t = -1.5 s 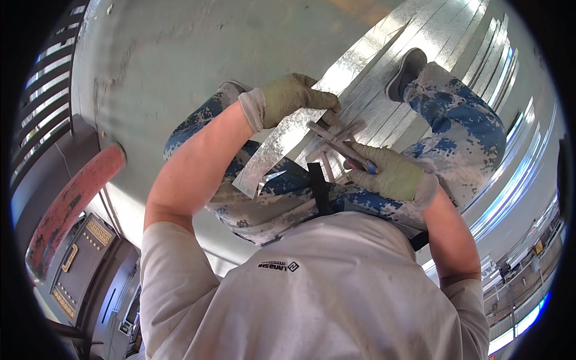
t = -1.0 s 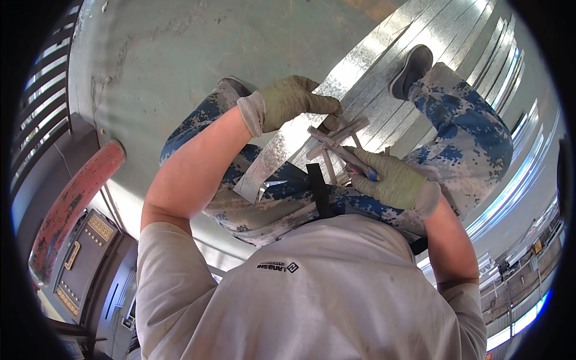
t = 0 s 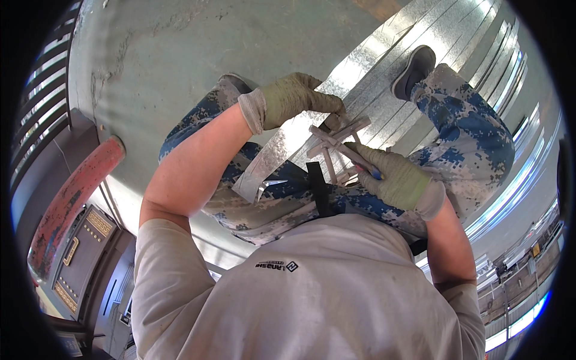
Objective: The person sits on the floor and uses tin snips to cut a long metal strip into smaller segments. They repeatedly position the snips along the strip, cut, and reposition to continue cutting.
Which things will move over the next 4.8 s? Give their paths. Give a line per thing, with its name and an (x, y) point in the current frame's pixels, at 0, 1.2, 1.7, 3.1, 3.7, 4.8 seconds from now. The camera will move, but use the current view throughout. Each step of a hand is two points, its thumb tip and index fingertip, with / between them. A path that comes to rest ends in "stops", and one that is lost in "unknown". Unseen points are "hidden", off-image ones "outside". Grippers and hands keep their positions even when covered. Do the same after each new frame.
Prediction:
pliers with red and blue handles: (344, 150) (345, 149) (346, 150) (350, 160) (351, 156) (354, 143)
left hand: (339, 106)/(333, 110) (343, 102)/(335, 107) (341, 106)/(336, 108) (342, 111)/(340, 112) (344, 94)/(341, 106) (337, 83)/(328, 93)
right hand: (361, 177)/(351, 148) (357, 171)/(354, 155) (352, 177)/(344, 164) (358, 188)/(344, 185) (357, 188)/(351, 179) (349, 187)/(346, 148)

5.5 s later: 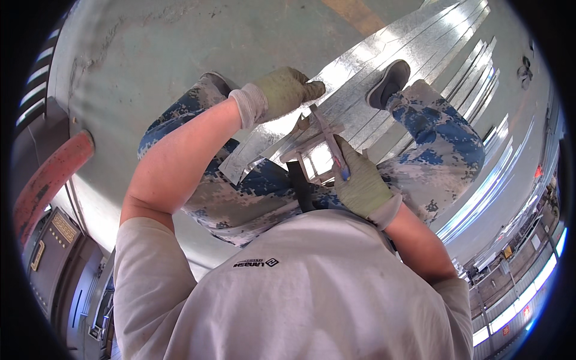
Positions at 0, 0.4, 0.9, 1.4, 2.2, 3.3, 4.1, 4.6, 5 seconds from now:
long galvanized metal strip: (337, 72) (336, 67) (340, 72) (335, 76) (342, 72) (310, 77) (297, 93) (241, 107) (248, 89)
pliers with red and blue handles: (331, 144) (330, 136) (333, 140) (330, 136) (333, 140) (363, 119) (335, 81) (282, 94) (288, 159)
left hand: (324, 86)/(305, 100) (322, 82)/(308, 94) (324, 94)/(309, 99) (317, 92)/(308, 106) (315, 95)/(312, 92) (286, 97)/(273, 115) (134, 201)/(145, 172) (200, 120)/(215, 88) (183, 111)/(208, 89)
right hand: (333, 172)/(339, 134) (330, 170)/(338, 130) (341, 174)/(346, 125) (343, 176)/(349, 125) (342, 178)/(345, 128) (350, 142)/(346, 109) (325, 105)/(298, 61) (272, 123)/(255, 82) (285, 188)/(280, 165)

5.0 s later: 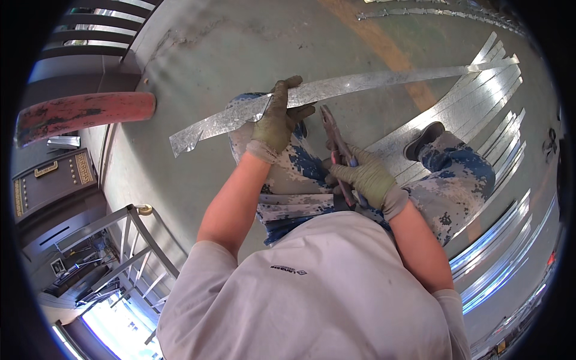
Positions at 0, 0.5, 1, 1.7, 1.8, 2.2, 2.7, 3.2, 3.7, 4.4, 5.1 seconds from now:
pliers with red and blue handles: (338, 146) (332, 143) (331, 140) (330, 138) (329, 138) (334, 140) (339, 138) (339, 137) (336, 137) (333, 136) (336, 142)
left hand: (279, 83)/(298, 80) (286, 88)/(301, 83) (290, 90)/(299, 84) (286, 92)/(297, 86) (286, 92)/(297, 86) (290, 93)/(299, 86) (291, 94)/(299, 85) (291, 96)/(297, 85) (301, 113)/(307, 103) (297, 91)/(310, 92) (299, 94)/(306, 91)

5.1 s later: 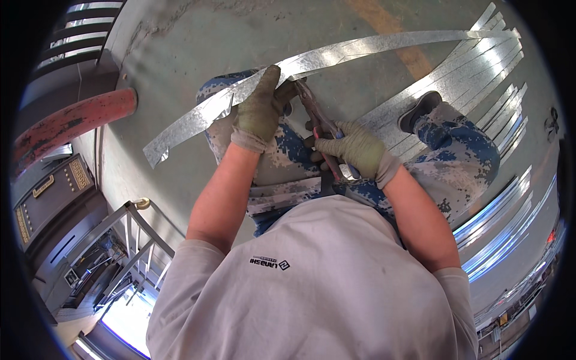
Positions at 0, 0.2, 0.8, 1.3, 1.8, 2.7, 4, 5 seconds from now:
pliers with red and blue handles: (320, 122) (319, 121) (320, 118) (322, 118) (316, 115) (315, 108) (311, 122) (310, 118)
right hand: (313, 140)/(312, 135) (311, 140)/(309, 135) (310, 136)/(312, 133) (316, 140)/(311, 126) (310, 141)/(306, 123) (315, 136)/(324, 116) (303, 140)/(301, 127) (305, 129)/(296, 126)

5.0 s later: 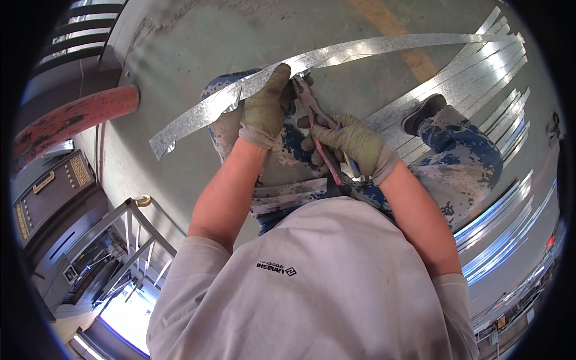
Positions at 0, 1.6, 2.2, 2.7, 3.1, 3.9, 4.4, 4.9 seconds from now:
long galvanized metal strip: (317, 58) (287, 76) (247, 93) (248, 87) (250, 90) (257, 87) stops
pliers with red and blue handles: (318, 119) (351, 66) (328, 77) (324, 124) (316, 123) stops
left hand: (284, 68)/(294, 70) (216, 102)/(232, 92) (276, 98)/(273, 74) (260, 66)/(281, 66) (263, 68)/(282, 67) (270, 64)/(305, 74) (269, 68)/(302, 74) (271, 70)/(297, 70)
right hand: (313, 130)/(303, 127) (340, 81)/(329, 52) (317, 96)/(305, 70) (319, 149)/(316, 130) (312, 150)/(309, 131) (311, 146)/(311, 139) stops

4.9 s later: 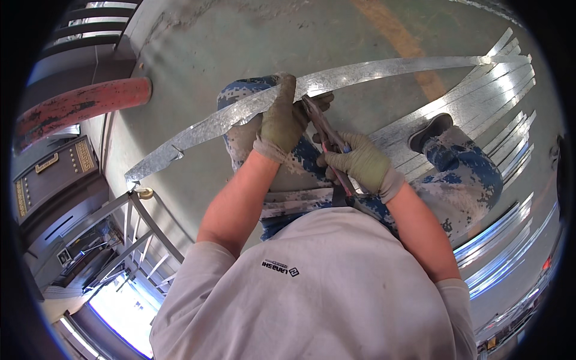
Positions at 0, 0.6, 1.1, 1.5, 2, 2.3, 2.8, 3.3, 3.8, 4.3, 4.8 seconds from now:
pliers with red and blue handles: (328, 135) (331, 130) (333, 133) (330, 132) (332, 137) (331, 136) (330, 134) (340, 131) stops
left hand: (288, 78)/(313, 81) (290, 77)/(313, 79) (291, 77)/(319, 80) (290, 77)/(314, 79) (297, 78)/(317, 80) (295, 80)/(317, 81) (295, 79)/(315, 80) (299, 79)/(312, 76) (301, 81)/(313, 80) (305, 86)/(317, 90) (306, 84)/(317, 88)
right hand: (322, 157)/(319, 147) (330, 154)/(328, 147) (330, 149)/(326, 149) (329, 147)/(317, 143) (328, 151)/(317, 142) (329, 149)/(316, 145) (328, 153)/(316, 143) (333, 150)/(330, 139) (329, 151)/(327, 134) (324, 159)/(323, 132) (326, 160)/(325, 132)

